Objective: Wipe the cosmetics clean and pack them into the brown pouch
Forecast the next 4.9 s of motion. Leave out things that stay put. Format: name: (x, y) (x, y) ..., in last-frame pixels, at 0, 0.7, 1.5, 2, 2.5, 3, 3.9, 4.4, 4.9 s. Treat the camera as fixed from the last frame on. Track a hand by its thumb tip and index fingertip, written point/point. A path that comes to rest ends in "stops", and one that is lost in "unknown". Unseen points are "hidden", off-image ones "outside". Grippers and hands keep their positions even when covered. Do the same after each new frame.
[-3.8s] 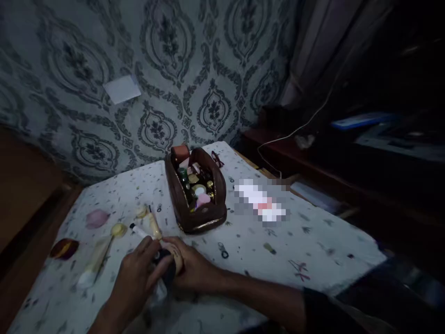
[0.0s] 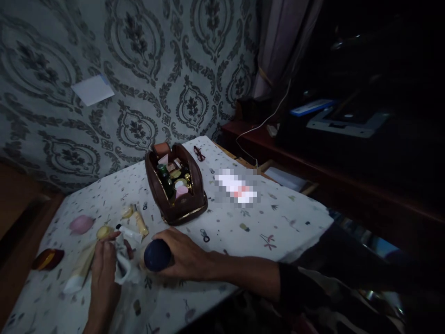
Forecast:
cream container with navy cap: (158, 256) (159, 253) (153, 261) (154, 264) (157, 263) (158, 266) (157, 272) (156, 279) (151, 267)
white wipe: hidden (156, 282) (122, 266) (132, 267) (138, 266) (144, 269) (141, 302) (140, 299) (137, 289)
right hand: (150, 277)/(150, 242) (157, 273)/(151, 243) (155, 276)/(146, 246) (155, 283)/(146, 249) (155, 285)/(150, 245) (154, 289)/(147, 250) (153, 299)/(146, 258) (154, 310)/(141, 266) (151, 296)/(140, 249)

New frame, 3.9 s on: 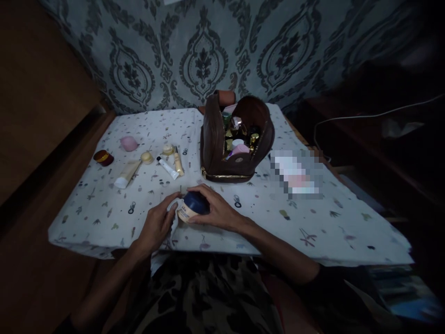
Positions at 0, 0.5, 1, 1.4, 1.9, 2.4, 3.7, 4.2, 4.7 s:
cream container with navy cap: (193, 206) (194, 211) (193, 201) (193, 204) (193, 202) (194, 199) (205, 199) (198, 187) (239, 162)
white wipe: (174, 219) (175, 217) (176, 209) (177, 203) (175, 208) (176, 205) (197, 197) (184, 201) (193, 177)
left hand: (177, 206)/(181, 194) (180, 193)/(186, 186) unknown
right hand: (186, 222)/(186, 192) (187, 230)/(184, 195) (189, 220)/(189, 182) (188, 221)/(187, 184) (187, 222)/(187, 186) (187, 216)/(191, 182) (193, 208)/(195, 190) (195, 204)/(203, 181) (239, 171)/(261, 141)

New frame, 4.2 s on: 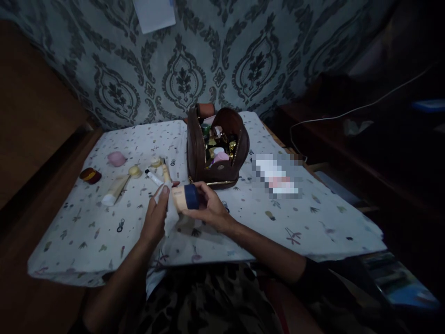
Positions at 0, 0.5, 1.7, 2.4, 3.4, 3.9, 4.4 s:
cream container with navy cap: (185, 198) (227, 166) (238, 87) (209, 114) (207, 119) stops
white wipe: (170, 213) (175, 189) hidden (193, 122) (197, 118) (151, 177) (91, 180)
left hand: (169, 185)/(177, 183) (184, 174)/(190, 167) (216, 111)/(217, 111) (200, 115)/(198, 119) (208, 106)/(208, 109) (150, 159)/(152, 161) (82, 163)/(87, 162)
right hand: (180, 216)/(188, 191) (216, 180)/(233, 151) (229, 99)/(239, 78) (210, 123)/(210, 108) (216, 118)/(211, 118) unknown

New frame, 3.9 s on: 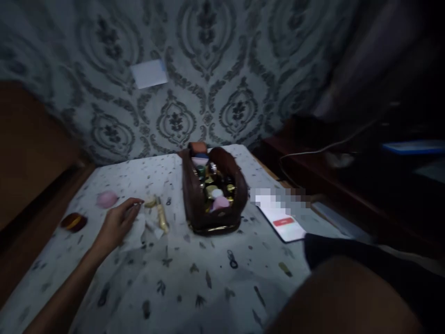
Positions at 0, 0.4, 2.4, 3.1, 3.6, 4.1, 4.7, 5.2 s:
white wipe: (137, 227) (61, 234) (167, 259) (153, 265) (163, 257) (155, 272) (162, 265) (155, 272)
pink cosmetic container: (106, 199) (106, 199) hidden (164, 242) (172, 235) (170, 246) (181, 234) (178, 241)
left hand: (137, 206)/(140, 205) (53, 214)/(61, 210) (168, 237)/(166, 239) (153, 234)/(156, 227) (173, 254)/(174, 232) (156, 238)/(161, 237) (166, 263)/(165, 225) (151, 260)/(163, 247)

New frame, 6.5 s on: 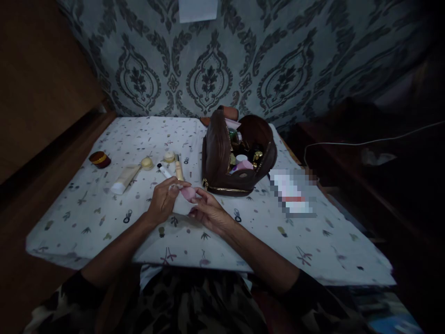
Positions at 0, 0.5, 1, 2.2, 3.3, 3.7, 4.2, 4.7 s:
white wipe: (182, 204) (185, 205) (183, 201) (186, 201) (175, 197) (179, 200) (182, 202) (185, 204)
pink cosmetic container: (189, 194) (193, 196) (193, 193) (196, 195) (188, 199) (193, 191) (194, 202) (244, 159)
left hand: (176, 185)/(190, 187) (189, 196)/(193, 186) (186, 187)/(191, 181) (198, 221)/(196, 178) (181, 179)/(185, 186) (183, 179)/(190, 181) (190, 185)/(191, 190) (196, 189)/(194, 192)
right hand: (190, 200)/(190, 193) (196, 194)/(191, 192) (195, 198)/(188, 191) (199, 184)/(186, 189) (193, 200)/(187, 192) (189, 203)/(194, 179) (191, 210)/(193, 180) (243, 171)/(255, 139)

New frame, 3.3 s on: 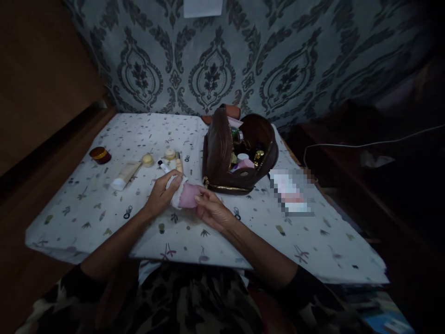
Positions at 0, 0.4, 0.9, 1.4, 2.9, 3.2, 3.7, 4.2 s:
white wipe: (176, 194) (180, 196) (182, 199) (186, 201) (188, 203) (187, 204) (188, 206) (168, 184)
pink cosmetic container: (189, 196) (193, 188) (194, 199) (242, 158) hidden (239, 137) stops
left hand: (182, 176)/(186, 183) (184, 176)/(190, 178) (191, 182)/(192, 188) (197, 186)/(194, 190) (198, 190)/(194, 194) (196, 191)/(194, 194) (199, 191)/(197, 196) (173, 170)/(176, 172)
right hand: (194, 197)/(188, 189) (189, 199)/(195, 176) (191, 207)/(194, 177) (244, 169)/(257, 137) unknown

